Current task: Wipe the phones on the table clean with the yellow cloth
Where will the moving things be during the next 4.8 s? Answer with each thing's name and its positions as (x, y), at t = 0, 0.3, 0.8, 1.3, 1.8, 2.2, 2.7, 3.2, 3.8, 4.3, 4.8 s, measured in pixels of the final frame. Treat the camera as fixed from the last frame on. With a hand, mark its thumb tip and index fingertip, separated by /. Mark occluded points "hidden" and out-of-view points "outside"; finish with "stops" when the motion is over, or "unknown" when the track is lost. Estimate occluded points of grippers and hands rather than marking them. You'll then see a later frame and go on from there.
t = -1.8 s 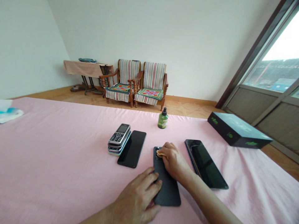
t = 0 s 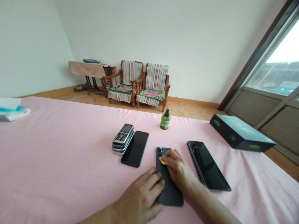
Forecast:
yellow cloth: (163, 160) (163, 154) (157, 149) (159, 166) (163, 193) (171, 207) (174, 207) (171, 202) (166, 149) (174, 187) (172, 152)
left hand: (164, 206)/(169, 184) (163, 206)/(167, 184) (162, 208)/(168, 184) (158, 207)/(161, 168) (162, 221)/(162, 169) (165, 220)/(162, 170) unknown
right hand: (167, 162)/(159, 165) (168, 156)/(160, 158) (162, 149)/(154, 153) (161, 169)/(155, 175) (163, 200)/(154, 203) (173, 207)/(162, 210) (177, 213)/(165, 210) (178, 201)/(166, 203) (169, 149)/(161, 151) (179, 191)/(165, 186) (173, 151)/(167, 154)

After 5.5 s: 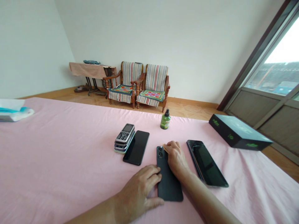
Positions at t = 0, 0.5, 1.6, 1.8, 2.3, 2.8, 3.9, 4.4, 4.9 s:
yellow cloth: (165, 148) (164, 152) (163, 180) (172, 199) (175, 175) (179, 185) (172, 143) (165, 173) (169, 189)
dark blue-grey smartphone: (169, 173) (169, 173) (168, 171) (168, 172) (166, 171) (166, 170) (163, 167) (163, 164) (158, 163)
left hand: (164, 208)/(165, 178) (164, 206)/(165, 178) (164, 202)/(164, 173) (162, 203)/(164, 172) (156, 198)/(162, 173) (157, 195)/(162, 173) (159, 191)/(165, 177) (161, 192)/(162, 185) (158, 183)/(157, 175)
right hand: (169, 149)/(162, 151) (168, 155)/(161, 157) (166, 185)/(155, 186) (170, 202)/(160, 199) (182, 180)/(169, 178) (181, 190)/(170, 187) (170, 142)/(164, 141) (170, 178)/(158, 170) (176, 187)/(164, 181)

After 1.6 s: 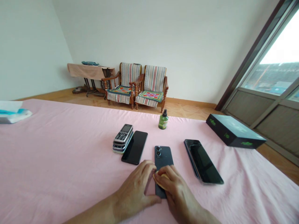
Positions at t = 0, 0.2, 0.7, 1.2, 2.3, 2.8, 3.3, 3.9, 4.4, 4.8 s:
yellow cloth: (161, 179) (169, 197) (172, 174) (176, 183) (169, 142) (162, 171) (165, 187) (214, 155) (203, 162) (199, 160)
dark blue-grey smartphone: (165, 170) (166, 171) (165, 170) (165, 170) (162, 166) (161, 163) (157, 163) (166, 168) (178, 163) (178, 164)
left hand: (161, 200)/(161, 172) (160, 202)/(161, 171) (154, 197)/(160, 172) (155, 194)/(160, 172) (157, 190)/(162, 175) (159, 190)/(159, 183) (155, 182)/(154, 174) (161, 172)/(154, 179) (173, 172)/(168, 175) (173, 172)/(168, 177)
right hand: (163, 183)/(153, 185) (168, 200)/(158, 197) (179, 179)/(166, 177) (178, 189)/(167, 186) (167, 142)/(162, 141) (167, 177)/(155, 168) (173, 185)/(161, 180) (214, 152)/(209, 149) (209, 166)/(199, 157) (204, 164)/(195, 156)

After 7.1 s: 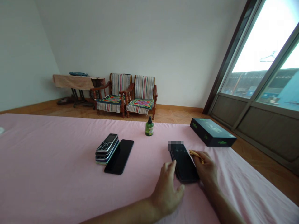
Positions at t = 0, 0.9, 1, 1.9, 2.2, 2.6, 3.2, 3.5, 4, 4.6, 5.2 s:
yellow cloth: (195, 155) (149, 176) (149, 177) (156, 170) (161, 165) (157, 156) (157, 176) (157, 196) (151, 166) (150, 165) (147, 156)
black smartphone: (120, 156) (122, 157) (121, 157) (140, 173) (149, 181) stops
left hand: (179, 189)/(176, 162) (122, 175)/(125, 159) (123, 174)/(126, 158) (142, 193)/(146, 163) (143, 214)/(149, 191) (140, 214)/(147, 197) (140, 214)/(147, 196) (140, 213)/(146, 195) (141, 214)/(145, 199) (140, 211)/(145, 199) (142, 211)/(143, 205)
right hand: (195, 156)/(191, 152) (151, 177)/(140, 177) (152, 178)/(141, 178) (158, 172)/(149, 169) (162, 166)/(155, 161) (158, 155)/(153, 156) (161, 180)/(150, 175) (161, 202)/(150, 198) (153, 167)/(147, 169) (151, 165)/(147, 169) (150, 158)/(144, 161)

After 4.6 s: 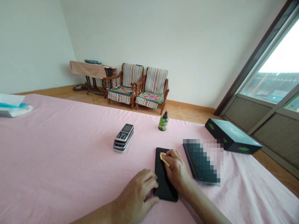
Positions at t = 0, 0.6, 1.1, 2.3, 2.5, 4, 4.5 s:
yellow cloth: (164, 159) (161, 150) (157, 154) (161, 198) (172, 201) (157, 157) (175, 155)
left hand: (155, 201)/(161, 191) (157, 201)/(160, 197) (156, 201)/(161, 195) (160, 206)/(163, 174) (159, 204)/(163, 173) (159, 208)/(161, 185) (159, 204)/(161, 184)
right hand: (166, 159)/(160, 163) (164, 152)/(157, 154) (160, 154)/(154, 157) (165, 201)/(154, 199) (174, 205)/(163, 199) (160, 159)/(153, 163) (175, 153)/(171, 153)

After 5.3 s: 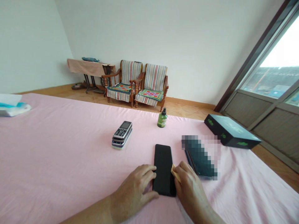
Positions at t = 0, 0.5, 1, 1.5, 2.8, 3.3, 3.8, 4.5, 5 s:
yellow cloth: (175, 173) (169, 171) (169, 169) (177, 144) (150, 163) (147, 163) (176, 143) (172, 156) (172, 154)
black smartphone: (164, 169) (161, 162) (158, 159) (155, 155) (159, 154) (159, 153) (156, 153) (155, 154) (154, 154)
left hand: (156, 197)/(160, 179) (154, 184)/(158, 176) (154, 180)/(155, 171) (146, 169)/(151, 164) (146, 166)/(146, 169) (145, 164)/(144, 171) (142, 163)/(143, 166) (141, 160)/(141, 163) (140, 158)/(139, 162)
right hand: (176, 172)/(171, 177) (165, 166)/(162, 170) (165, 158)/(161, 161) (174, 142)/(171, 142) (153, 165)/(144, 158) (151, 168)/(142, 159) (174, 142)/(172, 140) (174, 147)/(170, 153) (174, 154)/(171, 158)

